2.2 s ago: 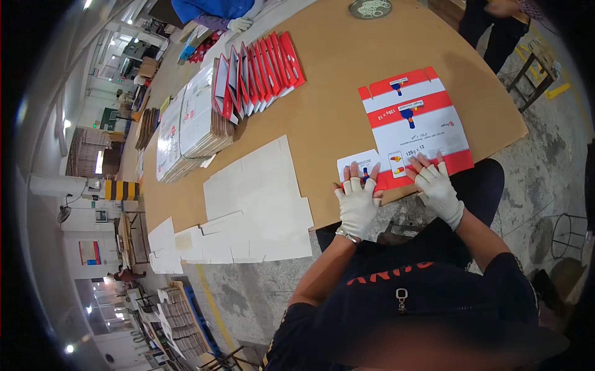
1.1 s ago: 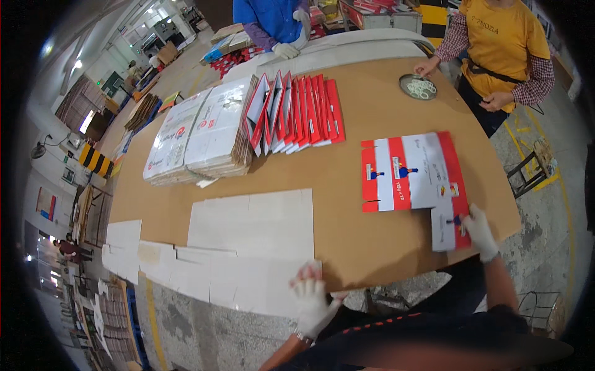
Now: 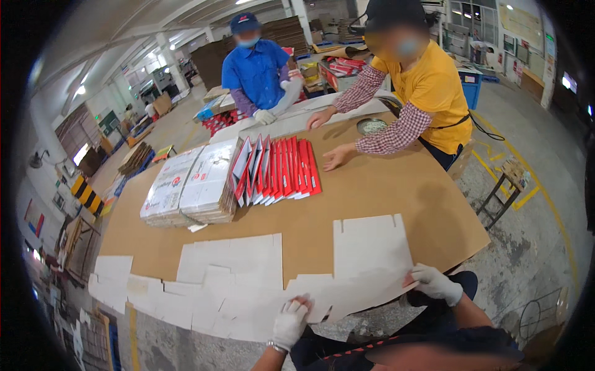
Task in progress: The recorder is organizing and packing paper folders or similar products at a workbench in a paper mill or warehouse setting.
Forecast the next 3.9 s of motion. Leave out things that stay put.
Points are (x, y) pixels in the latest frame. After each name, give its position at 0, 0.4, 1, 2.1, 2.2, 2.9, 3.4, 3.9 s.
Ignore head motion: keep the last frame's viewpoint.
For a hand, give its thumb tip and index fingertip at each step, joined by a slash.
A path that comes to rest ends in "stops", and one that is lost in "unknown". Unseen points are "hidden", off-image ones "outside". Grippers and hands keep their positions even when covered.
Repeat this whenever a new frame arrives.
red and white printed carton: (363, 271) (382, 265) (408, 259) (384, 250) (394, 261) (373, 258) (384, 259) (386, 250)
left hand: (309, 317)/(308, 305) (348, 299)/(346, 291) (400, 297)/(400, 274) (335, 296)/(330, 292) (341, 285)/(336, 280) (322, 297)/(320, 292) (315, 284)/(291, 280) (343, 294)/(342, 271)
right hand: (414, 288)/(407, 286) (427, 290)/(427, 275) (413, 300)/(407, 298) (431, 259)/(426, 248) (439, 261)/(439, 246) (382, 287)/(374, 269) (388, 293)/(384, 274) (392, 289)/(376, 274)

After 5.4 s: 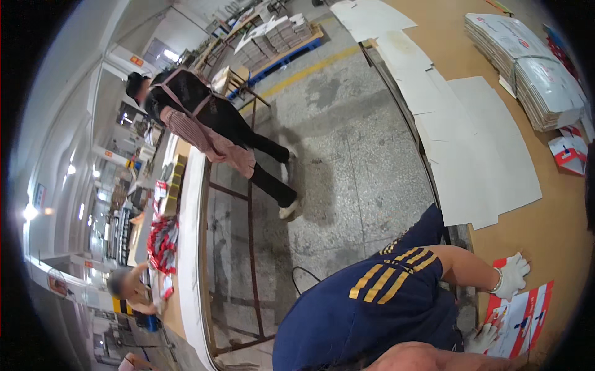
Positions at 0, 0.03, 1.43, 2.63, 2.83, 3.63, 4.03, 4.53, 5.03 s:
red and white printed carton: (519, 320) (517, 315) (554, 256) (575, 170) stops
red and white printed carton: (479, 153) (479, 153) (479, 153) (524, 213) (521, 212) (514, 294) (504, 311) (503, 318) (507, 321)
left hand: (506, 304)/(518, 290) (506, 302)/(517, 288) (479, 266)/(496, 241) (494, 258)/(503, 259) (492, 241)/(506, 235) (470, 257)/(494, 255) (468, 265)/(480, 262) (468, 295)/(481, 295) (472, 318)/(498, 313)
right hand: (484, 325)/(497, 316) (485, 323)/(496, 313) (526, 308)/(529, 306) (511, 274)/(535, 242) (517, 239)/(522, 226) (477, 345)/(480, 342) (462, 359)/(466, 356) (456, 362)/(470, 368) (461, 363)/(462, 370)

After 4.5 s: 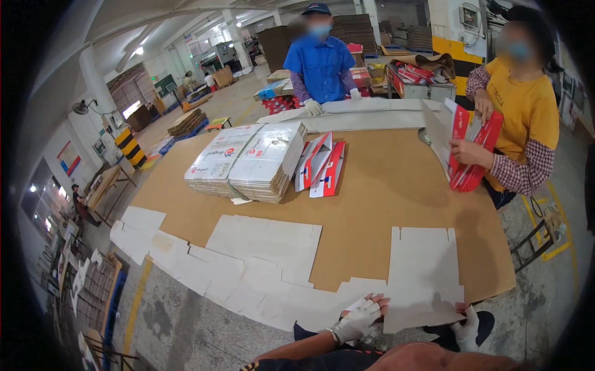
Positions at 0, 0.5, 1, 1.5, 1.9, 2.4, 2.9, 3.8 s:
red and white printed carton: (418, 280) (424, 272) (456, 259) (410, 263) (425, 252) (415, 269) stops
left hand: (380, 319)/(385, 306) (407, 312)/(411, 286) (414, 322)/(417, 300) (333, 320)/(342, 311) (350, 298)/(346, 294) (319, 318)/(329, 294) (338, 283)/(327, 274) (367, 309)/(372, 286)
right hand: (451, 319)/(462, 302) (455, 311)/(464, 305) (439, 301)/(440, 292) (441, 292)/(437, 276) (441, 295)/(440, 274) (401, 320)/(398, 296) (403, 316)/(397, 296) (402, 311)/(392, 301)

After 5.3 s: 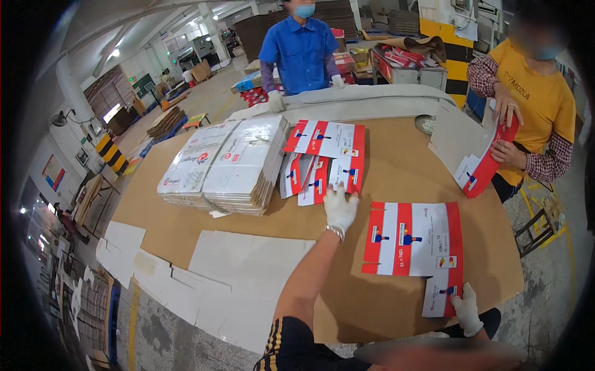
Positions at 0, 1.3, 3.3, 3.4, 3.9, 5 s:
red and white printed carton: (418, 244) (432, 203) (320, 162) stops
red and white printed carton: (330, 148) (395, 231) (328, 161) stops
red and white printed carton: (240, 278) (240, 278) (260, 282) (273, 288) (269, 282) (338, 284)
left hand: (357, 196)/(343, 183) (408, 266)/(400, 252) (273, 332)/(275, 326) (278, 334)/(281, 329) (288, 344)/(276, 338) (306, 343)/(281, 329)
right hand: (453, 296)/(456, 288) (437, 259)/(438, 247) (369, 325)/(366, 310) (342, 344)/(330, 329) (308, 344)/(277, 330) (392, 321)/(379, 314)

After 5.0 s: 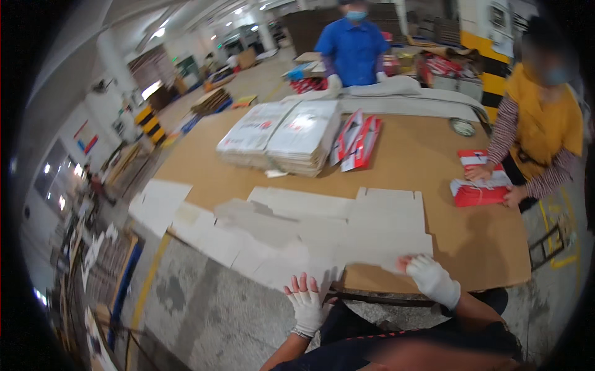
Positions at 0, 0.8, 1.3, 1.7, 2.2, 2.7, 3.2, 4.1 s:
red and white printed carton: (372, 237) (439, 259) (441, 250) (448, 250) (499, 253) (456, 240) (461, 239) (466, 250)
left hand: (332, 296)/(315, 275) (373, 279)/(379, 269) (408, 285)/(407, 275) (425, 289)/(431, 264) (437, 311)/(447, 278) (380, 299)/(389, 285) (402, 275)/(403, 259) (389, 265)/(382, 255)
right hand: (414, 273)/(404, 265) (458, 311)/(458, 299) (460, 288)/(484, 260) (476, 295)/(497, 286) (480, 292)/(482, 284) (477, 281)/(475, 265) (473, 287)/(472, 266) (440, 301)/(440, 282)

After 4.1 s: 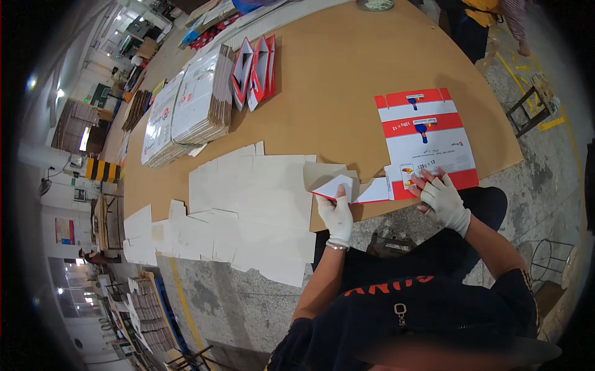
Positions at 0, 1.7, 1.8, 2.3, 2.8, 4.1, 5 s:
red and white printed carton: (423, 148) (419, 149) (436, 154) (318, 68) (289, 74) stops
red and white printed carton: (270, 213) (270, 213) (270, 213) (250, 213) (225, 234) (432, 158) (457, 141)
left hand: (344, 189)/(331, 180) (390, 156)/(375, 143) (411, 184)/(400, 167) (318, 277)/(291, 254) (299, 267)/(283, 253) (370, 200)/(371, 191) (418, 217)/(419, 180)
right hand: (421, 207)/(411, 186) (428, 218)/(422, 201) (428, 225)/(426, 212) (358, 69)/(358, 67) (307, 238)/(278, 230) (461, 201)/(465, 187) (433, 189)/(438, 167)

